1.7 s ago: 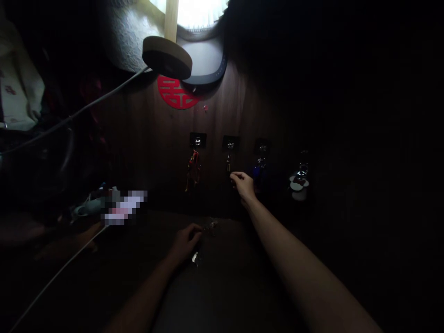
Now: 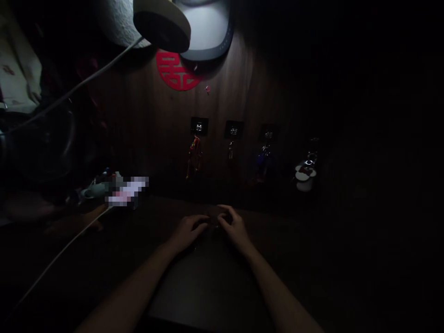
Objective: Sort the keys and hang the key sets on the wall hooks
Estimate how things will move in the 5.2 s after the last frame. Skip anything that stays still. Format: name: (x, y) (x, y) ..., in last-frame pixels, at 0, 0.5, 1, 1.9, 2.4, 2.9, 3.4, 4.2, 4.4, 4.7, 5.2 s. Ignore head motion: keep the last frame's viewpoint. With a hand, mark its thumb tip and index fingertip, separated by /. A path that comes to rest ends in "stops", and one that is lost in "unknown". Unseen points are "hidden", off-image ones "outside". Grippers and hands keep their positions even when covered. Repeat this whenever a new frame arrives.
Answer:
small metal key set: (214, 222) (215, 221) (210, 222) (208, 222) (210, 220) (209, 221) (214, 214) (230, 151) stops
left hand: (207, 226)/(211, 219) (212, 232)/(212, 223) (208, 223)/(207, 219) (205, 216)/(207, 225) (206, 218)/(209, 216) (205, 215)/(206, 218) (201, 214)/(202, 218) stops
right hand: (220, 217)/(217, 207) (216, 216)/(217, 206) (212, 218)/(213, 208) (212, 220)/(210, 220) (214, 216)/(212, 217) (213, 216)/(212, 217) (219, 208)/(219, 210) (233, 147)/(234, 149) (233, 152)/(233, 153) (232, 168)/(232, 166) (232, 201)/(231, 199)

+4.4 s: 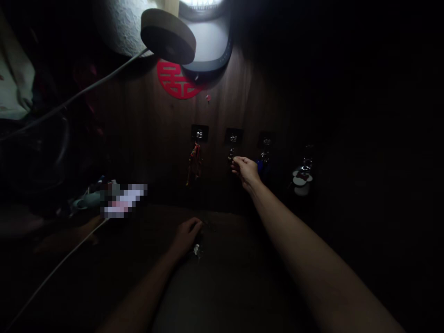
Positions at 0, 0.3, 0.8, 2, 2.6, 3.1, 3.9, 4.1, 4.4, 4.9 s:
left hand: (203, 223)/(204, 229) (203, 223)/(204, 229) (202, 223)/(204, 229) (200, 223)/(201, 225) (210, 232)/(215, 226) (211, 236)/(213, 222) (207, 226)/(211, 221) (207, 226)/(211, 222) (207, 227)/(209, 226) (207, 226)/(209, 226)
right hand: (234, 159)/(234, 160) (234, 175)/(233, 173) (234, 208)/(233, 206) (223, 231)/(217, 226) (216, 227)/(213, 223) (216, 224)/(215, 222) (212, 227)/(212, 219) (211, 230)/(210, 221) (213, 230)/(210, 221) (211, 232)/(209, 231)

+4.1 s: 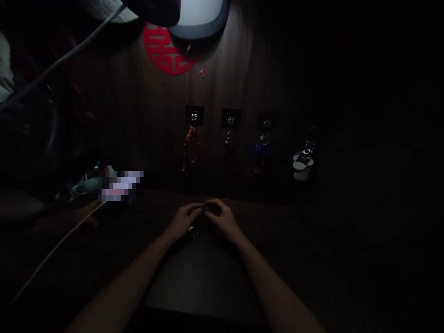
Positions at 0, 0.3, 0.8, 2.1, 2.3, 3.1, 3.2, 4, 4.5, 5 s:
dark keys on round ring: (204, 209) (204, 209) (203, 210) (233, 184) (237, 165) (229, 138) stops
left hand: (201, 209)/(206, 206) (201, 210)/(205, 209) (201, 209)/(204, 209) (196, 204)/(198, 207) (197, 205)/(198, 208) (197, 205)/(198, 209) (197, 205)/(198, 209) (196, 205)/(198, 207) (187, 201)/(190, 201) (180, 200)/(183, 198)
right hand: (206, 213)/(205, 204) (208, 213)/(205, 205) (206, 215)/(204, 213) (235, 176)/(236, 179) (238, 157)/(240, 160) (232, 134)/(232, 135) (232, 137)/(232, 137) (226, 181)/(225, 176) (217, 209)/(214, 206) (200, 232)/(191, 226)

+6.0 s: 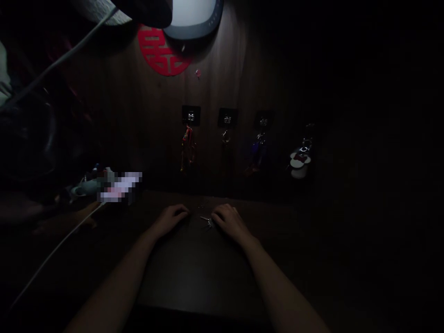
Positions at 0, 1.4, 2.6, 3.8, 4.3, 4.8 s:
left hand: (188, 213)/(191, 215) (192, 206)/(194, 204) (196, 211)/(195, 208) (200, 218)/(200, 211) stops
right hand: (212, 214)/(211, 216) (201, 211)/(202, 209) (201, 210)/(201, 210) (207, 203)/(209, 206) stops

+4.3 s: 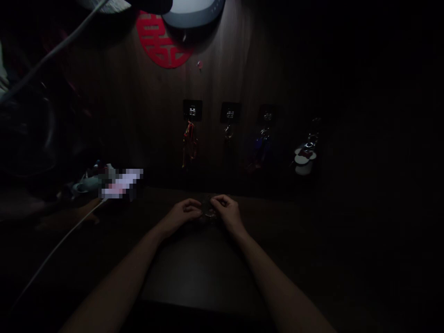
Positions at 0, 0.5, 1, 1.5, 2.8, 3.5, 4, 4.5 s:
thin key ring with dark keys: (207, 205) (207, 205) (208, 204) (208, 204) (217, 205) (227, 159) (224, 132) (226, 137)
left hand: (201, 213)/(201, 206) (200, 214)/(200, 205) (200, 212)/(200, 205) (200, 211)/(200, 205) (190, 203)/(191, 203) stops
right hand: (211, 199)/(213, 202) (211, 199)/(212, 201) (212, 199)/(213, 201) (213, 198)/(215, 201) (219, 194)/(219, 197) (228, 154)/(229, 156) (229, 126)/(231, 128) (229, 135)/(231, 136)

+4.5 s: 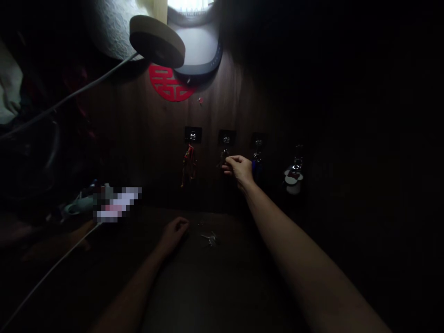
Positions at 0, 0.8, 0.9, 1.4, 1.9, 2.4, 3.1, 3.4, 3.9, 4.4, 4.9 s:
shiny silver key bunch: (210, 240) (210, 240) (210, 240) (210, 240) (213, 241) (211, 241) (211, 234) (207, 233) (205, 234) (207, 233) (220, 225)
left hand: (189, 224)/(190, 225) (190, 225)/(190, 226) (190, 225)/(191, 226) (194, 232)/(196, 232) (207, 246)/(211, 235) (207, 248)/(211, 240) (204, 237)/(206, 235) (202, 230)/(203, 232) stops
right hand: (226, 159)/(228, 159) (224, 213)/(224, 212) (225, 220)/(224, 218) (224, 230)/(220, 228) (216, 244)/(214, 234) (218, 236)/(213, 235) (213, 227)/(211, 226) (214, 227)/(211, 227) (207, 234)/(206, 233) (213, 228)/(211, 231) (222, 218)/(221, 222)

